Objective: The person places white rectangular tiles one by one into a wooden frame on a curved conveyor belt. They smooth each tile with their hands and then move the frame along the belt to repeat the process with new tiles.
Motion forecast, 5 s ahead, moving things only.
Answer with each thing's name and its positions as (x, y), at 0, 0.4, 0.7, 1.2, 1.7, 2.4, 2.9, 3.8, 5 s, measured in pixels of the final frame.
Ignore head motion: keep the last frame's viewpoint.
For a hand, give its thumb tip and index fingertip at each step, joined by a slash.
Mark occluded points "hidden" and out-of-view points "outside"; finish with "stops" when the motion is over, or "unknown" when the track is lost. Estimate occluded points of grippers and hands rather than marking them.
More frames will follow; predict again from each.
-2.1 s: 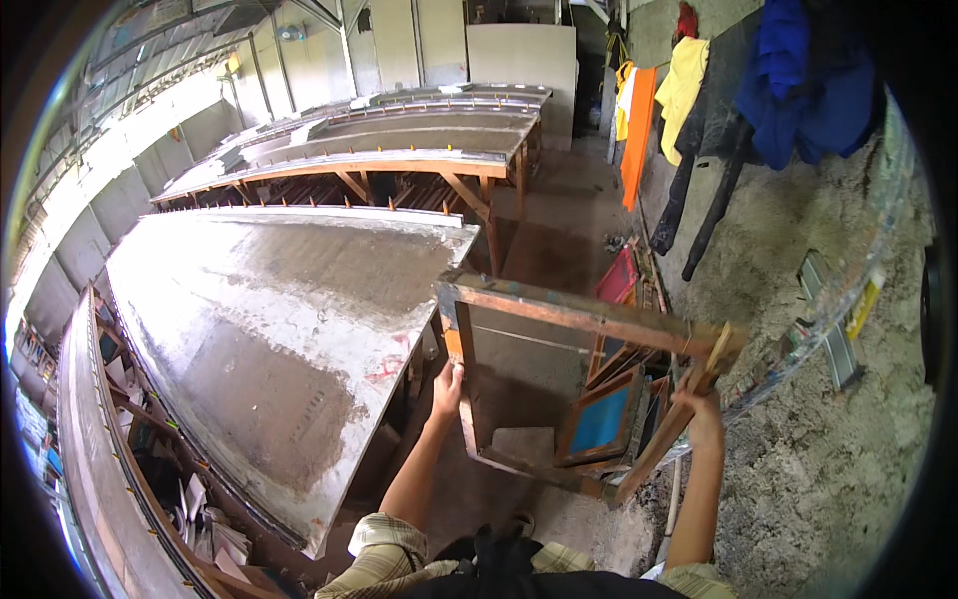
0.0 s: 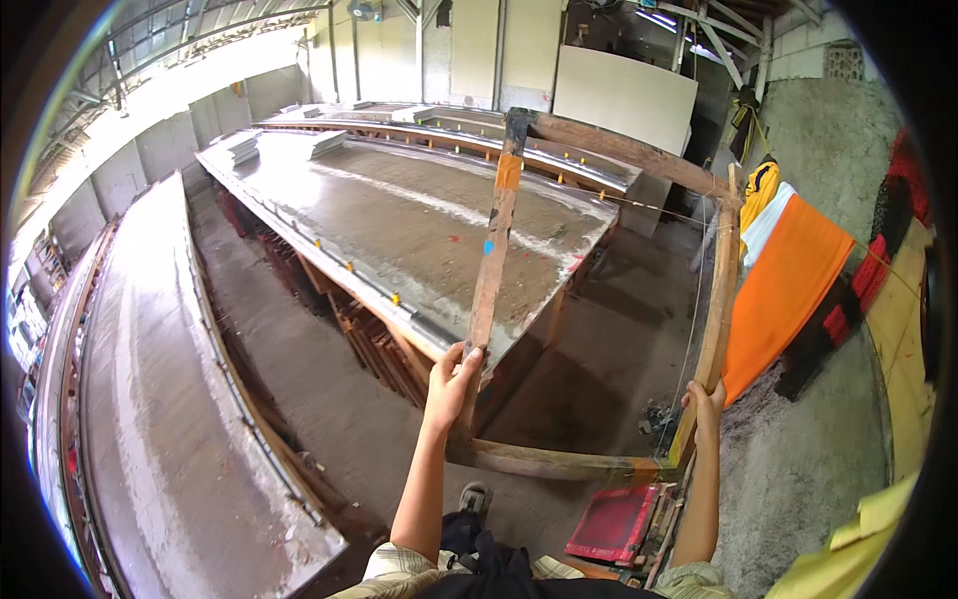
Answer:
wooden rectangular frame: (602, 307) (639, 247) (634, 276) (613, 255) (552, 230) (411, 172) (360, 153) (315, 154) (264, 140)
left hand: (475, 348)/(478, 347) (530, 251)/(525, 239) (537, 243)/(532, 230) (490, 217)/(489, 206) (437, 205)/(438, 202) (359, 184)/(362, 171) (320, 168)/(324, 160) (289, 164)/(295, 156) (246, 152)/(251, 145)
right hand: (690, 383)/(697, 374) (714, 330)/(723, 323) (692, 343)/(700, 339) (660, 330)/(671, 328) (600, 294)/(611, 291) (443, 205)/(464, 194) (384, 178)/(410, 162) (322, 175)/(343, 165) (265, 157)/(278, 145)

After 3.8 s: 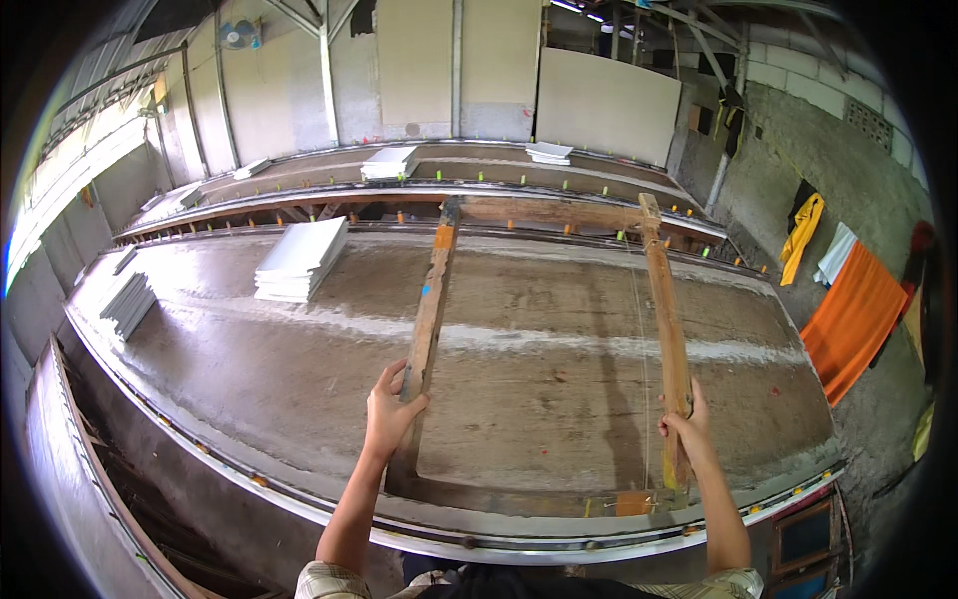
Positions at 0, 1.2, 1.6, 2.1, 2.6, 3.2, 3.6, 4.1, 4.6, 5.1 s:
wooden rectangular frame: (543, 356) (208, 312) (175, 300) (143, 296) (116, 281) (97, 289) (89, 282) (94, 279) (94, 283) (99, 274)
left hand: (425, 398)/(407, 360) (166, 347)/(165, 323) (146, 335)/(147, 314) (120, 321)/(119, 298) (101, 309)/(103, 291) (86, 306)/(88, 291) (87, 307)/(86, 294) (91, 297)/(92, 284) (91, 294)/(93, 283) (95, 289)/(96, 278)
right hand: (665, 416)/(684, 372) (264, 376)/(289, 331) (208, 356)/(226, 319) (174, 341)/(189, 309) (130, 315)/(141, 286) (106, 308)/(116, 285) (90, 297)/(94, 273) (94, 298)/(98, 276) (91, 299)/(95, 281) (100, 290)/(104, 275)

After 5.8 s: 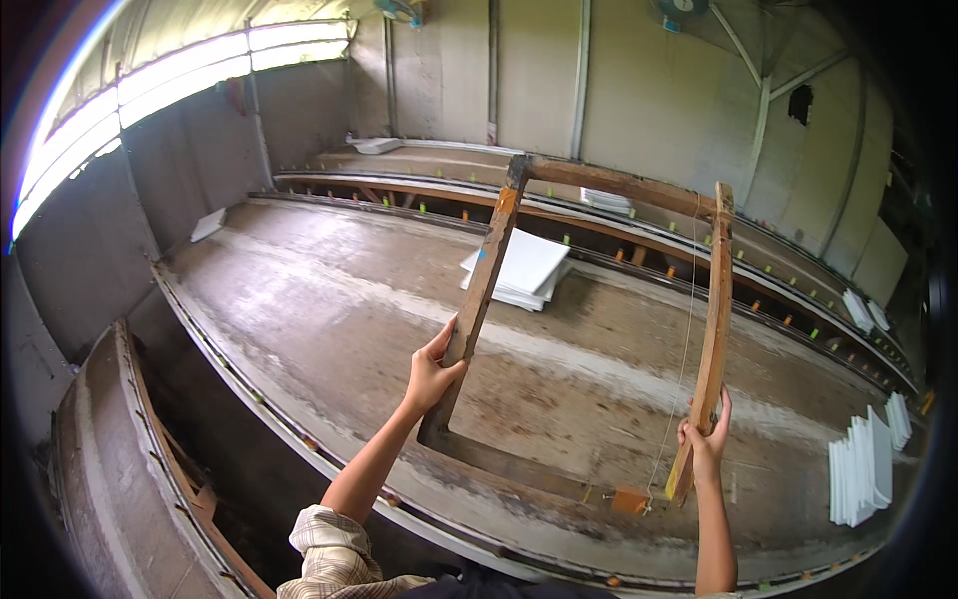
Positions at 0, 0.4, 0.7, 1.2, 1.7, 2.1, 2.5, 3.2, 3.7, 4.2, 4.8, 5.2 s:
wooden rectangular frame: (587, 332) (453, 317) (370, 310) (308, 284) (244, 255) (233, 248) (211, 243) (195, 229) (183, 219) (188, 201) (168, 189) (148, 202)
left hand: (462, 363)/(452, 315) (362, 332)/(362, 297) (310, 317)/(316, 291) (266, 306)/(268, 280) (220, 281)/(223, 261) (211, 271)/(215, 251) (198, 264)/(200, 244) (181, 252)/(183, 236) (170, 241)/(172, 228) (176, 229)/(175, 215) (160, 196)/(155, 188) (156, 196)/(157, 189)
right hand: (684, 424)/(718, 383) (552, 401)/(590, 359) (449, 388)/(491, 354) (384, 345)/(418, 307) (280, 299)/(305, 269) (267, 289)/(289, 261) (234, 281)/(252, 257) (214, 260)/(229, 238) (201, 241)/(213, 227) (209, 212)/(214, 211) (173, 175)/(176, 166) (159, 182)/(161, 175)

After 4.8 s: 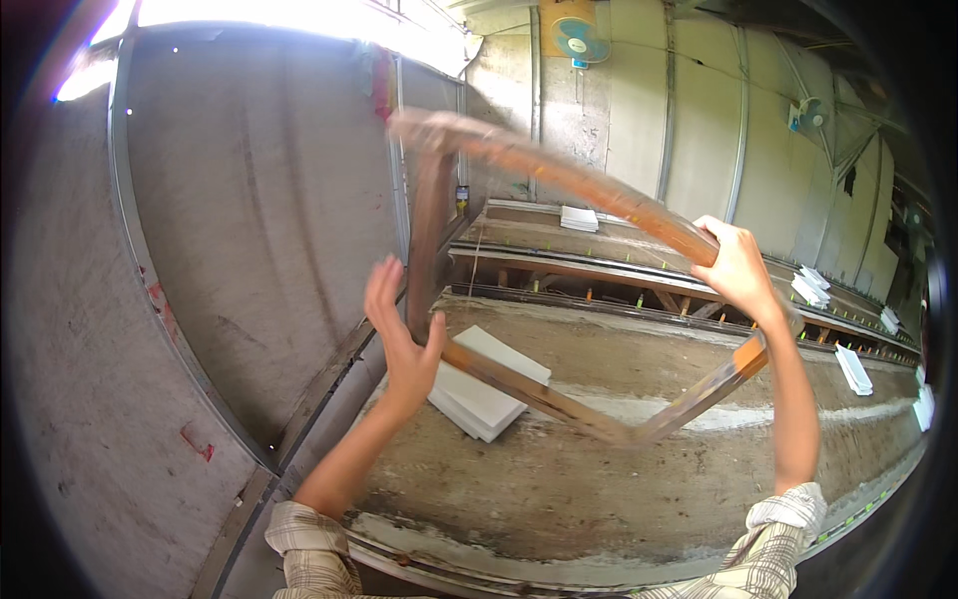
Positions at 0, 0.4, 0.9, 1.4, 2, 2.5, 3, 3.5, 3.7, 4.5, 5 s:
wooden rectangular frame: (576, 299) (496, 365) (522, 393) (496, 405) (515, 396) (663, 401) (680, 477) (688, 465) stops
stack of white tiles: (486, 382) (486, 382) (486, 382) (486, 382) (486, 382) (486, 382) (486, 382) (486, 382) (486, 382) (466, 366) (528, 311)
left hand: (443, 312)/(396, 267) (430, 315)/(402, 276) (466, 324)/(435, 280) (378, 356)/(329, 332) (394, 401)/(371, 373) (554, 384)/(535, 347) (602, 438)/(594, 415) (550, 434)/(544, 413) (454, 420)/(443, 406) (470, 375)/(457, 387) (522, 340)/(487, 336)
right hand: (698, 264)/(698, 232) (636, 273)/(615, 232) (646, 348)/(639, 310) (640, 363)/(635, 317) (659, 441)/(697, 441) (770, 455)/(789, 455) (763, 498)/(780, 489) (703, 443)/(709, 427) (585, 436)/(589, 427) (497, 391)/(516, 402) (545, 348)/(588, 350)

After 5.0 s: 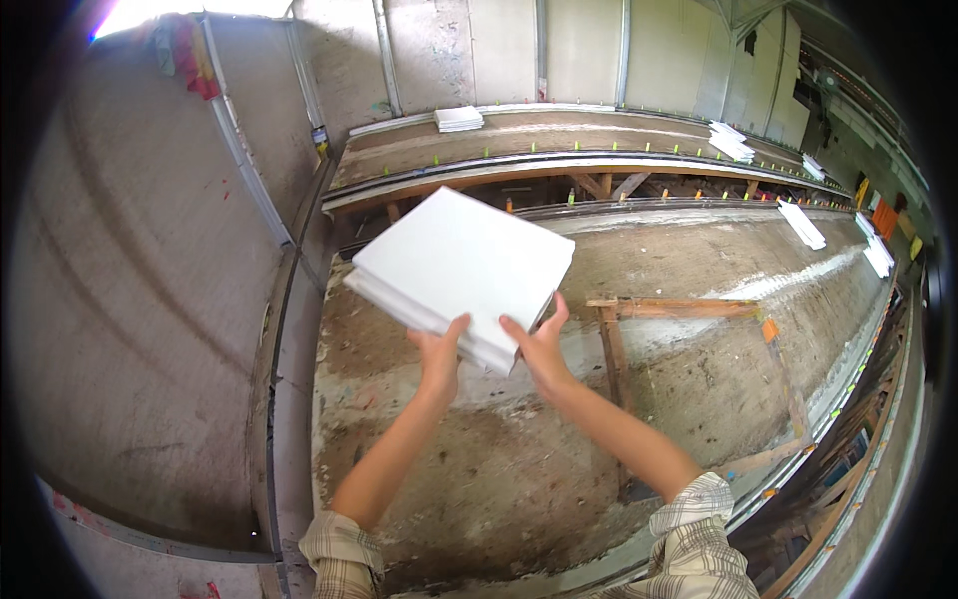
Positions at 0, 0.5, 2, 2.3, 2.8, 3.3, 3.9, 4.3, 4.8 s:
wooden rectangular frame: (700, 392) (700, 392) (716, 388) (727, 371) (731, 308) (656, 272) (391, 444) (410, 457) (428, 476)
stack of white tiles: (461, 273) (528, 264) (523, 277) stops
left hand: (469, 317)/(416, 318) (526, 281)/(476, 292) (642, 397)/(632, 405) (682, 371)/(669, 379) (666, 407)/(617, 367) (435, 342)/(411, 306) (309, 520)/(285, 493) (335, 530)/(313, 510) (344, 511)/(310, 473)
right hand: (503, 318)/(555, 294) (550, 288)/(578, 271) (762, 433)/(770, 425) (772, 444)/(743, 440) (769, 405)/(768, 398) (787, 384)/(786, 343) (528, 392)/(530, 385) (527, 408)/(543, 396) (532, 429)/(540, 386)

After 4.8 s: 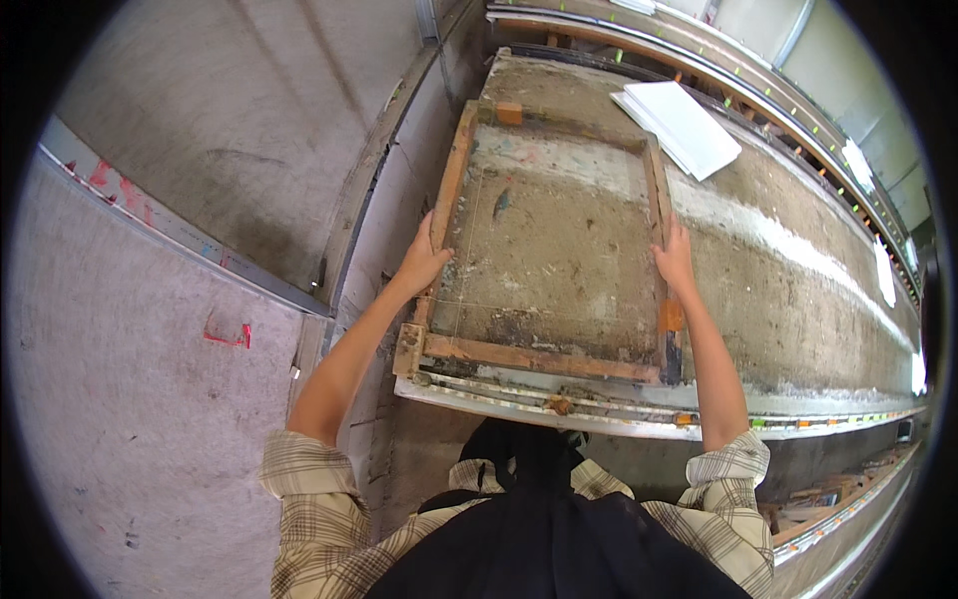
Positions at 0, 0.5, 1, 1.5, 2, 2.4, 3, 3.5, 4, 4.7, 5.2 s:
white rectangular tile: hidden hidden hidden hidden hidden hidden (694, 121) (688, 120) (708, 114) (624, 161) (549, 241)
left hand: (456, 253)/(430, 208) (447, 263)/(436, 214) (444, 261)/(428, 214) (443, 272)/(425, 223) (437, 280)/(422, 226) (501, 228)/(492, 171) (675, 166)/(662, 151) (679, 150)/(670, 156) (681, 139)/(667, 140) (506, 184)/(508, 169) (472, 249)/(465, 237)
right hand: (650, 246)/(670, 211) (661, 263)/(678, 228) (664, 258)/(678, 221) (664, 263)/(675, 229) (661, 269)/(673, 234) (658, 263)/(673, 235) (699, 178)/(700, 176) (693, 167)/(694, 166) (746, 175)/(728, 176) (682, 185)/(689, 165) (613, 256)/(624, 235)

